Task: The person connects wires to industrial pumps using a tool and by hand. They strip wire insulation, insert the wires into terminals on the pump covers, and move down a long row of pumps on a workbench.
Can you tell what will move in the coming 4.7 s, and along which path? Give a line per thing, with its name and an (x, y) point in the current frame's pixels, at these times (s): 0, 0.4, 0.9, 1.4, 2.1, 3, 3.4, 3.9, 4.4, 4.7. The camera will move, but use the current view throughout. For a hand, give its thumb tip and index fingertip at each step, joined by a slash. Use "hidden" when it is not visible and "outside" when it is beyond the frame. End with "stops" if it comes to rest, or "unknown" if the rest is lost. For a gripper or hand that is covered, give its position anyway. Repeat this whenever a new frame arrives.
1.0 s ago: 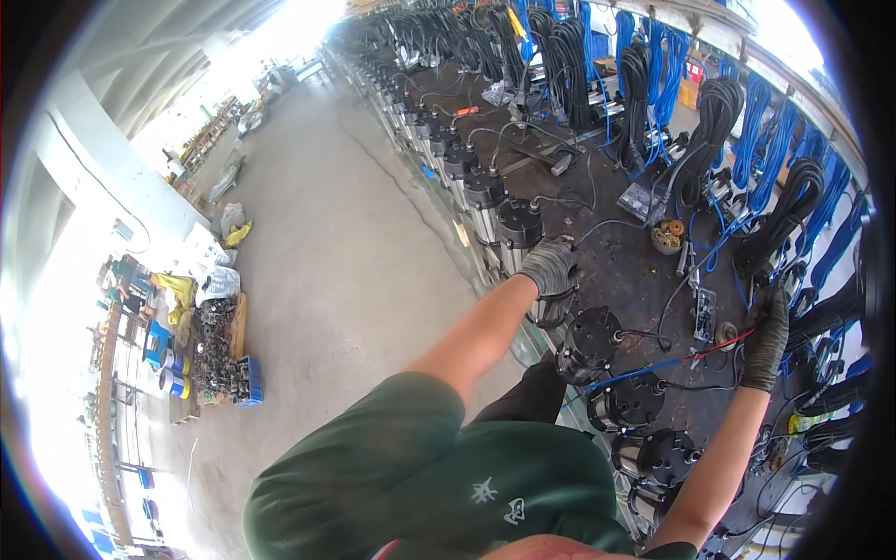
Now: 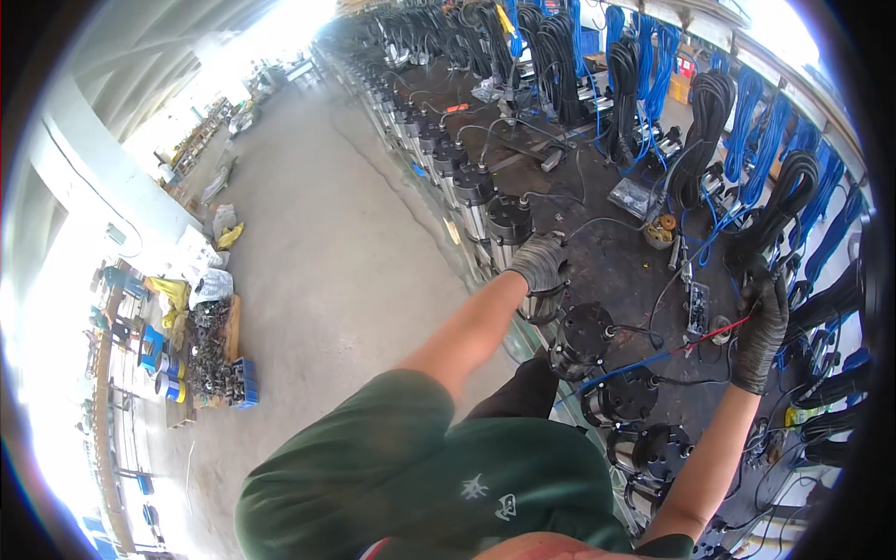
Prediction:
red and blue test lead with connector: (722, 329) (715, 345) (756, 396) stops
left hand: (568, 267)/(564, 257) (567, 270)/(562, 259) (566, 267)/(561, 255) (558, 257)/(568, 242) (591, 326)/(599, 297) (599, 308)/(583, 296) (596, 307)/(579, 294) unknown
right hand: (769, 283)/(767, 266) (755, 281)/(760, 268) (749, 284)/(769, 263) (651, 408)/(659, 372) (695, 482)/(691, 483) (703, 492)/(692, 486) (704, 491)/(697, 485) (699, 493)/(697, 483) (700, 493)/(693, 488) (697, 493)/(690, 489)

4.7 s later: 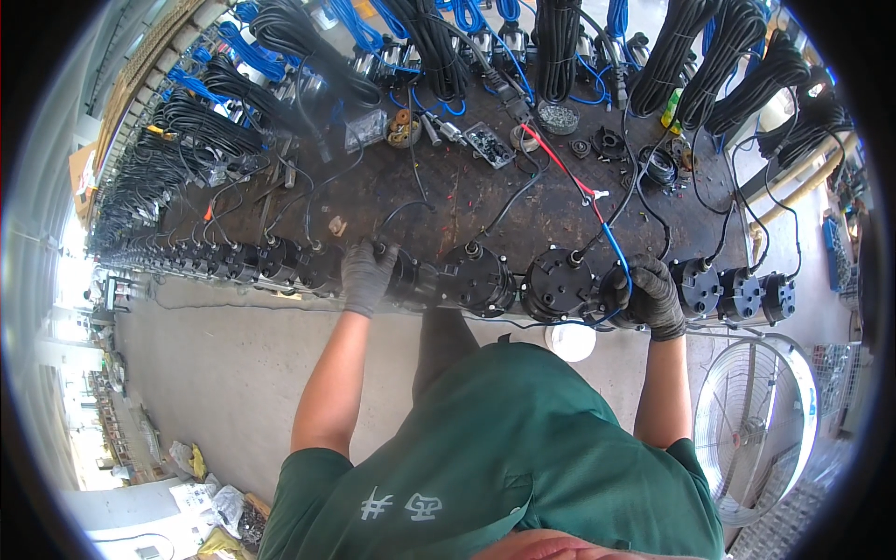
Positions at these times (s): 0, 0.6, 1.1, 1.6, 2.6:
red and blue test lead with connector: (563, 167) (563, 167) (521, 173) (510, 159) (500, 185)
steel pump with black cover: (402, 276) (399, 278) (398, 277) (389, 279) (384, 285)
right hand: (635, 275)/(625, 278) (642, 280)/(625, 269) (561, 189)/(529, 178) (488, 98)/(488, 94) (470, 120)/(462, 123)

